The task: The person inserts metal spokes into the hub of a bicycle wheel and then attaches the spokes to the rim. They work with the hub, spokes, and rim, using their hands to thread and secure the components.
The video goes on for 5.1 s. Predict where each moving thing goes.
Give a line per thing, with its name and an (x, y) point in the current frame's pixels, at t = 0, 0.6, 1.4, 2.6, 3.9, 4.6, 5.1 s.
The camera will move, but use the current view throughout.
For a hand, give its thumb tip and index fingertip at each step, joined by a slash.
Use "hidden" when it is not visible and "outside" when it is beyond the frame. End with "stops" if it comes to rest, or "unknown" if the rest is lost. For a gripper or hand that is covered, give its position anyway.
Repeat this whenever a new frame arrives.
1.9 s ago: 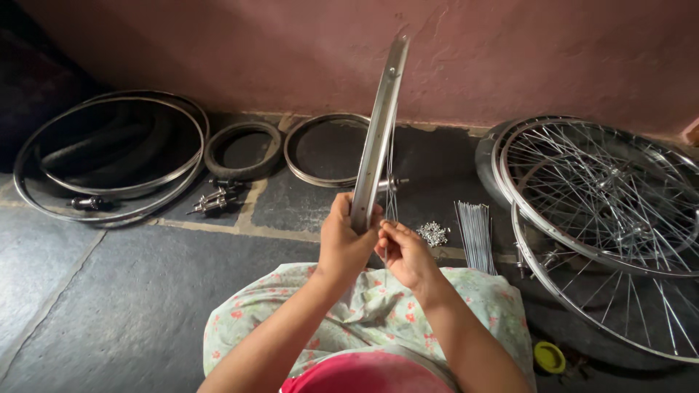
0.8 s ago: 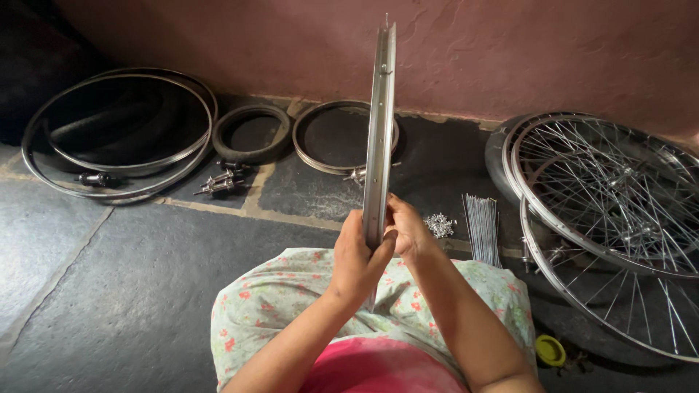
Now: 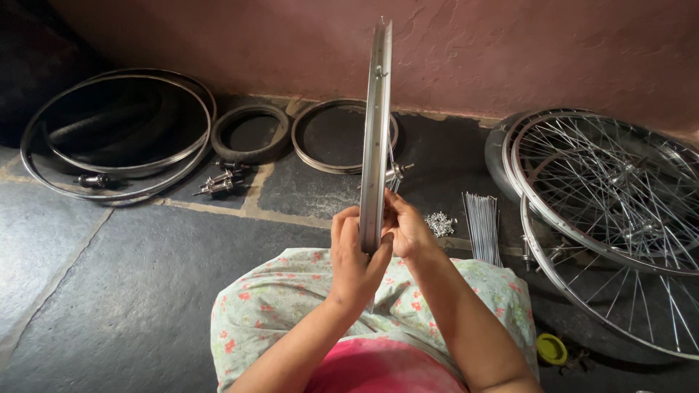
partly laced silver bicycle wheel with hub and spokes: (377, 156) (376, 156) (381, 161) (381, 159) (358, 161) (357, 155) (360, 151)
left hand: (388, 236)/(374, 221) (388, 246)/(390, 221) (386, 275)/(387, 248) (387, 260)/(386, 238) (359, 171)/(358, 154) (359, 160)/(358, 145) (363, 168)/(360, 153)
right hand: (390, 190)/(383, 195) (382, 202)/(374, 206) (440, 236)/(438, 229) (430, 220)/(427, 216) (391, 281)/(380, 276) (352, 318)/(346, 315) (360, 316)/(352, 297)

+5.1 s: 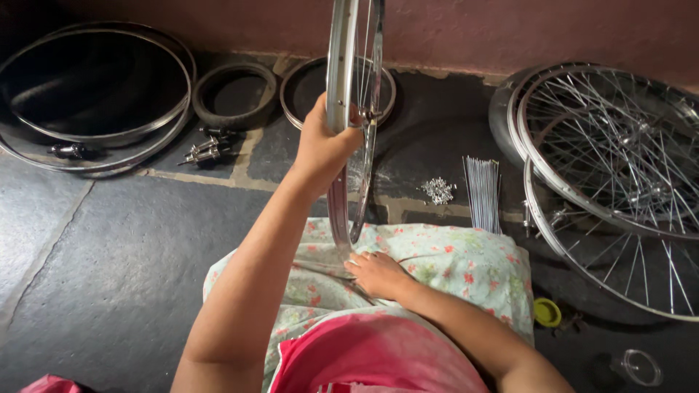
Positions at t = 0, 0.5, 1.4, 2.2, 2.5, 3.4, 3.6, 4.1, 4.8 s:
partly laced silver bicycle wheel with hub and spokes: (353, 114) (348, 118) (351, 119) (365, 107) (361, 108) (383, 113) stops
small metal spoke nipple: hidden hidden hidden hidden (393, 173) (382, 170) (378, 169) (382, 182) (381, 188)
left hand: (357, 132)/(354, 115) (348, 130)/(346, 115) (354, 132)/(352, 115) (364, 168)/(363, 151) (370, 170)/(367, 155) (399, 181)/(391, 166) (400, 184)/(391, 165) (402, 191)/(390, 172) (402, 195)/(395, 181)
right hand: (356, 283)/(348, 264) (364, 280)/(352, 270) (350, 234)/(348, 231) (365, 222)/(363, 219) (400, 178)/(399, 173) (390, 179)/(383, 168) (393, 182)/(385, 174) (379, 191)/(388, 172) (381, 190)/(395, 166)

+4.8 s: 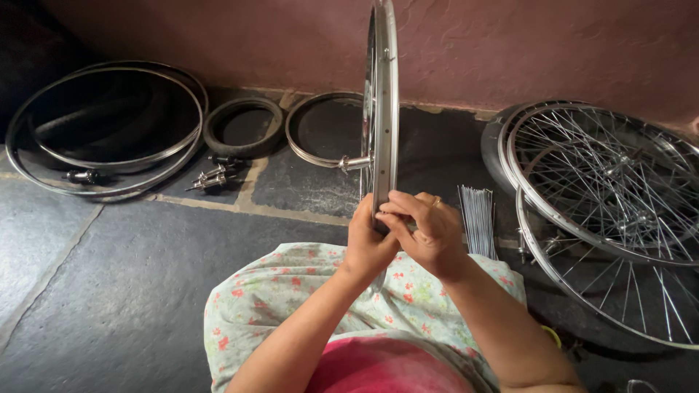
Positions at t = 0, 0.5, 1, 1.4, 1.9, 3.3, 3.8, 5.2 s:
partly laced silver bicycle wheel with hub and spokes: (382, 144) (381, 144) (385, 144) (387, 143) (359, 144) (366, 135) (376, 153) (379, 152)
small metal spoke nipple: (380, 212) (381, 214) (381, 216) (383, 217) (350, 219) hidden hidden hidden
left hand: (400, 220)/(393, 207) (397, 222)/(390, 208) (398, 226)/(391, 214) (398, 225)/(392, 214) (365, 236)/(364, 213) (369, 254)/(369, 247) (395, 199)/(377, 182) (403, 240)/(384, 217)
right hand: (380, 214)/(393, 191) (379, 220)/(393, 197) (380, 218)/(392, 202) (378, 220)/(396, 205) (415, 191)/(428, 180) (373, 210)/(364, 212) (392, 205)/(388, 206) (387, 190)/(384, 196)

